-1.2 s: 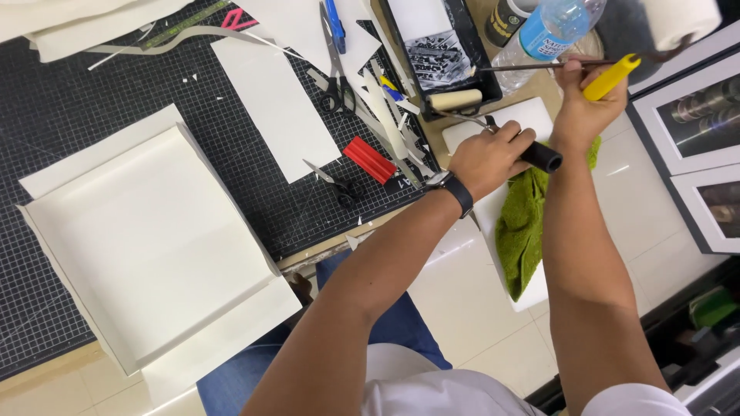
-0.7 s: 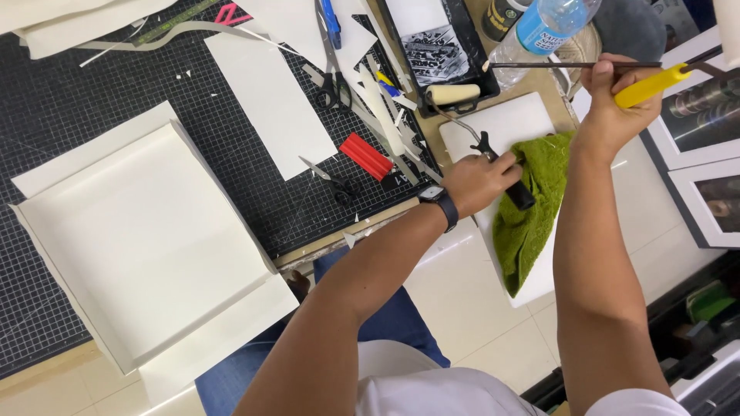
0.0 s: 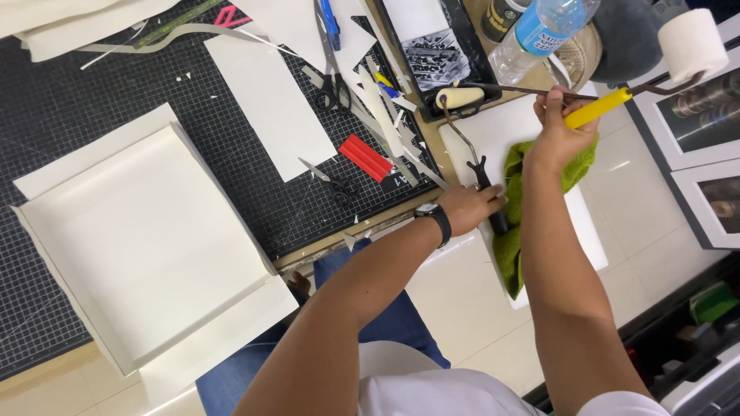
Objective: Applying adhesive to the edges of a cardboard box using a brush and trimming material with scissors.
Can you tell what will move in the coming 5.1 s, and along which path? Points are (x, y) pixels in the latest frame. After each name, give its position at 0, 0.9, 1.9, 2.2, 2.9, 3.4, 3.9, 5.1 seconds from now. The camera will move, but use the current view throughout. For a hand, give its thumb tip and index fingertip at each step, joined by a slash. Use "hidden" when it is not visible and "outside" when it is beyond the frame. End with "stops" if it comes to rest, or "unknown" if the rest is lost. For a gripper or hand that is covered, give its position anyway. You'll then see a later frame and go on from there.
yellow-handled paint roller: (630, 91) (412, 78) (450, 32) (436, 31) (445, 46) (439, 39) (450, 54) (467, 50)
thin brown paintbrush: (530, 91) hidden (418, 94) stops
shallow white cardboard box: (148, 247) (148, 247) (148, 247) (148, 247) (151, 243) (164, 256) stops
left hand: (482, 210)/(500, 202) (405, 177)/(410, 168) (372, 214)/(376, 198) (254, 242)/(259, 230) (245, 307)/(247, 275) (252, 303)/(259, 280) (251, 273)/(252, 253) (251, 214)/(222, 183)
right hand: (559, 92)/(567, 111) (446, 87)/(443, 78) (455, 58)/(477, 51) (448, 44)/(445, 29) (448, 58)/(454, 45) (446, 47)/(453, 30) (457, 57)/(459, 42) (474, 57)/(479, 42)

